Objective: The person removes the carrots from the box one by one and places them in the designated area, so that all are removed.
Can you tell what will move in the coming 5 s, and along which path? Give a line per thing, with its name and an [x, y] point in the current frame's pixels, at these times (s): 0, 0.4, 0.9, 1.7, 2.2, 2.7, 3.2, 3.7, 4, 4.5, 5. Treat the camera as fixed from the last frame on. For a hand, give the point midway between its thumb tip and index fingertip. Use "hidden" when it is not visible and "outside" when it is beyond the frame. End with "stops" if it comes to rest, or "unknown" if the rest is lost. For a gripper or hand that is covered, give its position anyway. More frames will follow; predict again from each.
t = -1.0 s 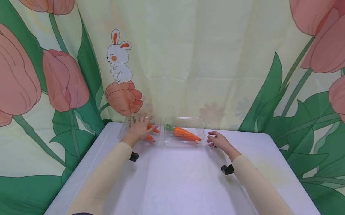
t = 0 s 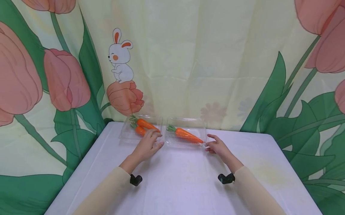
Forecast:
clear plastic clamshell box: [186, 133] [188, 138] [190, 144] [189, 155] [189, 162] stops
orange carrot with green top: [186, 134] [188, 139] [190, 148] [191, 158] [190, 166] [191, 168] [193, 166] stops
left hand: [164, 140] [165, 147] [167, 153] [167, 166] [166, 174] [165, 177] [164, 178] [164, 179] [164, 175] [164, 174] [165, 177]
right hand: [210, 140] [213, 145] [216, 153] [218, 168] [218, 178] [218, 181] stops

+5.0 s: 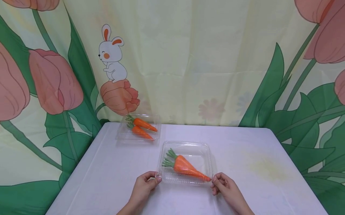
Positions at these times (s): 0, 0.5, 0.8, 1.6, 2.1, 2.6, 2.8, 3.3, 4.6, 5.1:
orange carrot with green top: [187, 170] [187, 170] [187, 170] [187, 170] [187, 170] [187, 170] [187, 170] [187, 170] [183, 183] [183, 181]
left hand: [163, 178] [163, 181] [159, 178] [163, 163] [163, 147] [165, 144] [167, 146] [170, 152] [192, 183] [193, 183]
right hand: [215, 180] [216, 179] [216, 180] [219, 179] [217, 178] [217, 181] [217, 182] [218, 171] [215, 166] [215, 166]

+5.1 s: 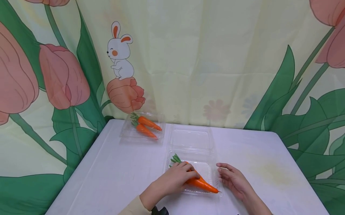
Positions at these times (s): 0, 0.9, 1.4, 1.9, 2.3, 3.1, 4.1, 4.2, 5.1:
orange carrot with green top: [194, 182] [193, 176] [179, 156] [164, 145] [158, 149] [156, 162] [157, 168] stops
left hand: [197, 184] [195, 179] [181, 158] [166, 146] [159, 146] [159, 159] [161, 165] [161, 165] [157, 164]

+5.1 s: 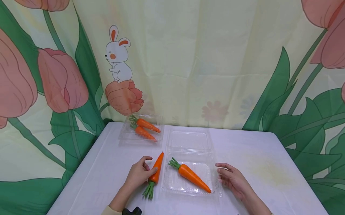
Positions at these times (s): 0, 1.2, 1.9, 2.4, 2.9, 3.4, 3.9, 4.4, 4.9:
orange carrot with green top: [191, 176] [191, 176] [193, 178] [193, 177] [193, 177] [196, 177] [197, 169] [191, 155] [187, 155]
left hand: [156, 166] [179, 166] [196, 181] [198, 182] [198, 181] [200, 181] [201, 172] [195, 155] [190, 153]

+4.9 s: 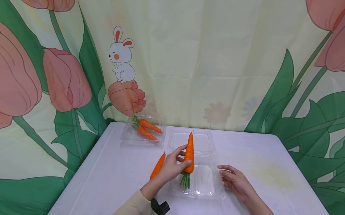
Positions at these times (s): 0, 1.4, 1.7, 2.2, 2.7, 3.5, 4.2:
orange carrot with green top: [189, 156] [176, 161] [169, 160] [158, 161] [151, 163] [151, 168] [150, 167]
left hand: [192, 154] [179, 156] [172, 155] [161, 156] [153, 159] [152, 165] [148, 164]

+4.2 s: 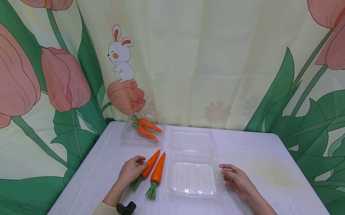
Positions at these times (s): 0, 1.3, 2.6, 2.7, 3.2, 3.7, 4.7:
clear plastic clamshell box: [194, 164] [207, 163] [225, 161] [225, 161] [228, 163] [243, 165] [263, 165]
clear clamshell box with two carrots: [143, 129] [143, 129] [144, 129] [144, 129] [148, 130] [155, 132] [184, 139]
left hand: [147, 164] [151, 144] [155, 139] [155, 139] [160, 139] [167, 142] [196, 153]
right hand: [222, 169] [236, 169] [232, 176] [220, 185] [216, 194] [230, 195] [252, 194]

